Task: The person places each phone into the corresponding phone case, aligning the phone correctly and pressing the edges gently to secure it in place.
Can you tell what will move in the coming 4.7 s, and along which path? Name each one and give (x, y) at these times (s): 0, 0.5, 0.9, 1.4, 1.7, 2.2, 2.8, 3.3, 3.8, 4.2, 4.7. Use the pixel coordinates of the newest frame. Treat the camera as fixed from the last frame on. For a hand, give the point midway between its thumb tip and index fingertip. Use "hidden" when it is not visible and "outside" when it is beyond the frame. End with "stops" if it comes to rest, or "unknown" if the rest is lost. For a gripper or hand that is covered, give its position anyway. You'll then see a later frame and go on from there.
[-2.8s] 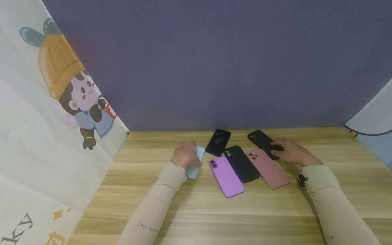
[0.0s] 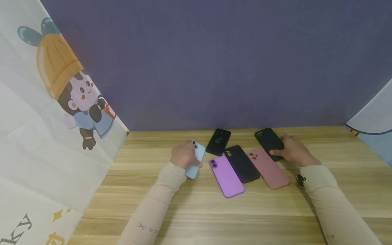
light blue phone: (194, 160) (194, 159) (194, 159) (193, 159) (193, 159) (193, 159) (193, 156) (194, 152) (196, 148) (199, 147) (201, 147)
black phone case: (271, 144) (271, 144) (271, 143) (272, 142) (272, 142) (271, 141) (272, 140) (270, 139) (269, 137) (268, 134) (267, 133)
left hand: (197, 160) (196, 157) (195, 155) (194, 152) (194, 152) (195, 151) (195, 149) (195, 144) (197, 141) (199, 141) (200, 140)
right hand: (280, 146) (280, 145) (282, 144) (283, 145) (284, 145) (283, 143) (282, 140) (282, 139) (282, 140) (281, 132) (279, 133)

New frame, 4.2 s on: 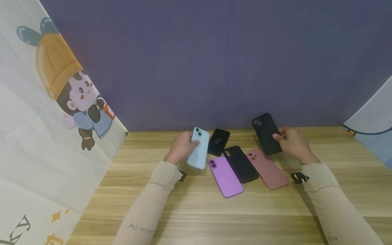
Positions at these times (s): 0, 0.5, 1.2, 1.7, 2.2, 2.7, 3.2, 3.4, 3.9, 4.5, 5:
light blue phone: (198, 148) (200, 148) (203, 147) (207, 143) (209, 142) (213, 143) (215, 142) stops
black phone case: (267, 134) (266, 133) (265, 131) (264, 131) (262, 132) (260, 131) (260, 130) (259, 131) (260, 130) stops
left hand: (198, 142) (199, 141) (200, 140) (204, 135) (207, 136) (209, 136) stops
right hand: (279, 133) (278, 133) (276, 129) (276, 131) (273, 131) (271, 131) (270, 131) (269, 131) stops

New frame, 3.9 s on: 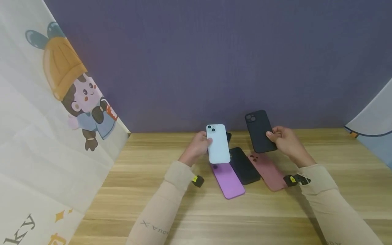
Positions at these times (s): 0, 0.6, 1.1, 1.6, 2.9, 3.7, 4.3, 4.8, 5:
light blue phone: (218, 144) (218, 143) (218, 142) (220, 142) (220, 141) (223, 141) (225, 142) stops
black phone case: (261, 131) (259, 131) (258, 130) (258, 130) (253, 130) (249, 132) (247, 134) stops
left hand: (213, 138) (212, 137) (213, 137) (214, 136) (214, 135) (217, 136) (219, 136) stops
right hand: (270, 132) (268, 132) (268, 132) (268, 131) (262, 134) (259, 136) (257, 136) stops

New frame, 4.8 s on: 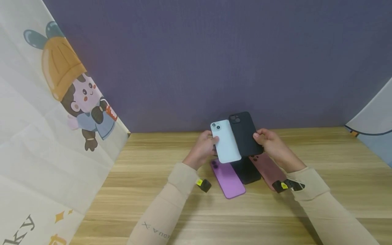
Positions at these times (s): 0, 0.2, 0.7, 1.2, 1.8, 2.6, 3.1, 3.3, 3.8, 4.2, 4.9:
black phone case: (246, 134) (246, 134) (244, 135) (244, 136) (241, 139) (240, 141) (239, 143) (238, 143) (238, 144) (238, 144) (235, 145)
right hand: (256, 137) (256, 137) (255, 138) (254, 139) (251, 142) (249, 144) (247, 145) (246, 146) (244, 144) (243, 146) (241, 147)

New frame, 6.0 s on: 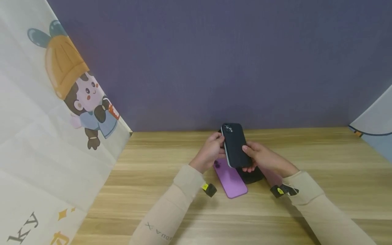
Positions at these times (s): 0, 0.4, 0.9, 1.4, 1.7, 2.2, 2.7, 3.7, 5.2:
black phone case: (236, 145) (236, 145) (235, 146) (235, 146) (235, 147) (236, 144) (241, 140) stops
left hand: (228, 138) (231, 139) (230, 140) (230, 140) (228, 139) (232, 140) (238, 157) stops
right hand: (243, 150) (242, 150) (242, 151) (241, 151) (241, 152) (242, 150) (247, 145) (247, 143) (251, 138)

